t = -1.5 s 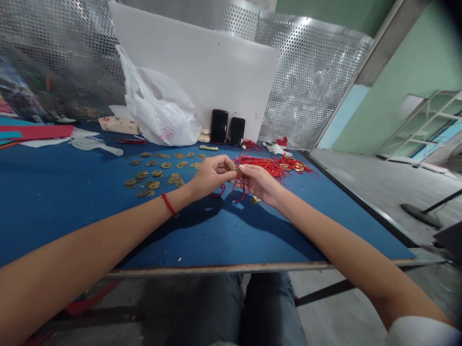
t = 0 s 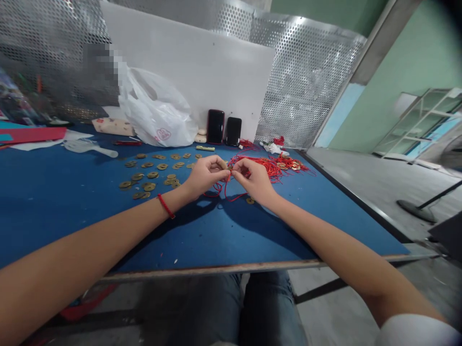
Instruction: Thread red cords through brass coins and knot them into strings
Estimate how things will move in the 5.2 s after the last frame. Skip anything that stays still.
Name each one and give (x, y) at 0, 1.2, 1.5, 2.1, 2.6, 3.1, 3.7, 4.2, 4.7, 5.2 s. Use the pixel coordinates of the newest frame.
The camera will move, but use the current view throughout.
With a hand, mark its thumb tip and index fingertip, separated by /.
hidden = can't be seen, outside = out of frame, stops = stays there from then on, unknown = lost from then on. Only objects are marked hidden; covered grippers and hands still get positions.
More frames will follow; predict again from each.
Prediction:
left hand: (234, 173)/(226, 171) (235, 174)/(227, 172) (233, 174)/(226, 172) (234, 175)/(227, 173) (233, 179)/(229, 176) (233, 179)/(230, 176) (235, 181)/(231, 179) (231, 180)/(226, 177) (232, 180)/(229, 179) (234, 180)/(230, 181)
right hand: (234, 172)/(234, 173) (233, 174)/(234, 177) (233, 172)/(233, 175) (235, 175)/(234, 177) (238, 175)/(238, 177) (235, 179)/(238, 179) (244, 176)/(242, 176) (273, 158)/(266, 155) (230, 182)/(233, 187) (231, 178)/(238, 187)

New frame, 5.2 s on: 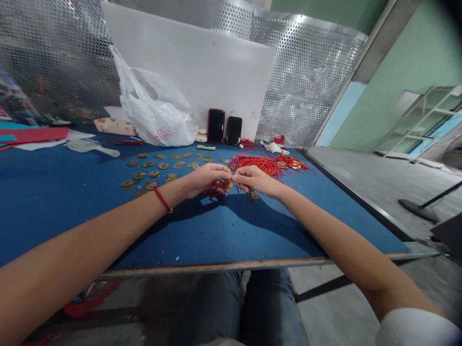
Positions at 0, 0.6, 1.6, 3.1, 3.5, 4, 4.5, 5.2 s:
brass coin: (255, 197) (255, 197) (255, 197) (254, 195) (247, 191) (246, 190) (236, 178) (236, 179)
right hand: (231, 177)/(238, 185) (233, 174)/(237, 186) (232, 172)/(240, 181) (258, 200)/(254, 195) (247, 183)/(249, 181) (247, 194)/(246, 192) (239, 180)/(238, 177) (237, 181)/(237, 180)

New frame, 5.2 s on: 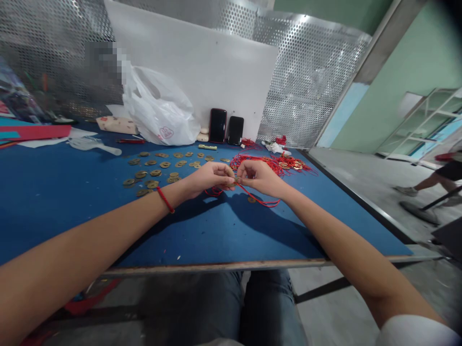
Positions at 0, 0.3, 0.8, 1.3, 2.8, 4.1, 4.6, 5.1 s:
left hand: (239, 183)/(233, 180) (238, 185)/(233, 181) (237, 184)/(233, 181) (236, 182)/(230, 179) (233, 175)/(229, 174) (233, 180)/(229, 174) (234, 188)/(229, 181) (235, 185)/(229, 178)

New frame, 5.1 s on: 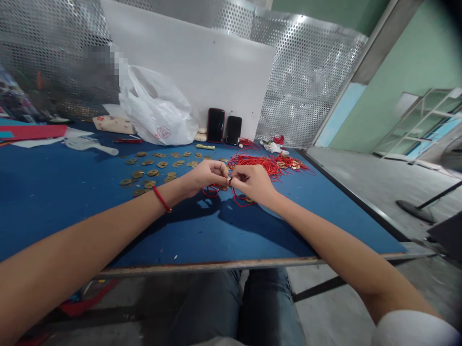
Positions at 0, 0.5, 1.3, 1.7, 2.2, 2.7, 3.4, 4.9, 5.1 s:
red cord with strung brass coins: (225, 184) (222, 177) (223, 175) (225, 175) (224, 173) (223, 173) (224, 171) (228, 173) (229, 173)
left hand: (232, 185)/(226, 178) (230, 179)/(223, 171) (228, 176)/(225, 170) (229, 177)/(226, 172) (227, 175)/(224, 170) (225, 172)/(221, 168) (227, 172)/(224, 168) (230, 173)/(227, 171) (231, 174)/(228, 171)
right hand: (232, 181)/(236, 186) (272, 147)/(270, 152) (234, 172)/(231, 166) (233, 175)/(236, 184) (234, 175)/(237, 174) (240, 168)/(231, 170) (286, 126)/(275, 143) (232, 175)/(241, 189) (232, 177)/(240, 190)

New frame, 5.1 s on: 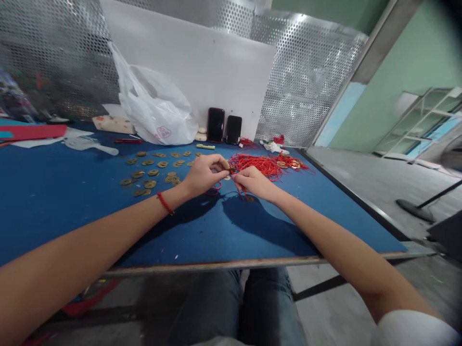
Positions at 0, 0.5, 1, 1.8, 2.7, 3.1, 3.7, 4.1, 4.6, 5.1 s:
right hand: (233, 177)/(241, 190) (234, 176)/(242, 189) (233, 174)/(241, 189) (233, 178)/(233, 174) (242, 161)/(254, 162) (288, 152)/(296, 151) (227, 179)/(231, 180) (231, 169)/(237, 181) (243, 171)/(244, 178) (252, 202)/(248, 198)

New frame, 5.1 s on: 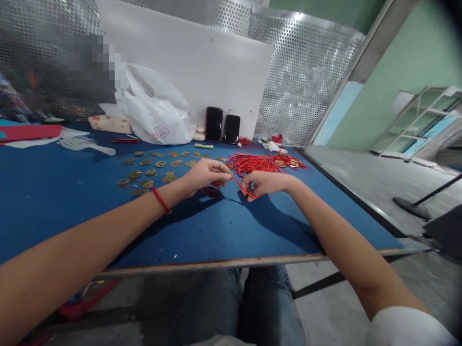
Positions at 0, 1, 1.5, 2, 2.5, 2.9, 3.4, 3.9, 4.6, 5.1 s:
brass coin: (249, 197) (233, 176) (231, 171) (230, 171) (230, 170) (233, 169) (234, 169) (234, 169) hidden hidden
right hand: (250, 201)/(246, 198) (231, 178)/(233, 175) (233, 173)/(236, 174) (257, 146)/(249, 145) (253, 143)/(248, 157) (236, 177)/(242, 182) (238, 177)/(243, 182) (237, 177)/(242, 181) (230, 176)/(233, 180) (230, 177)/(232, 174)

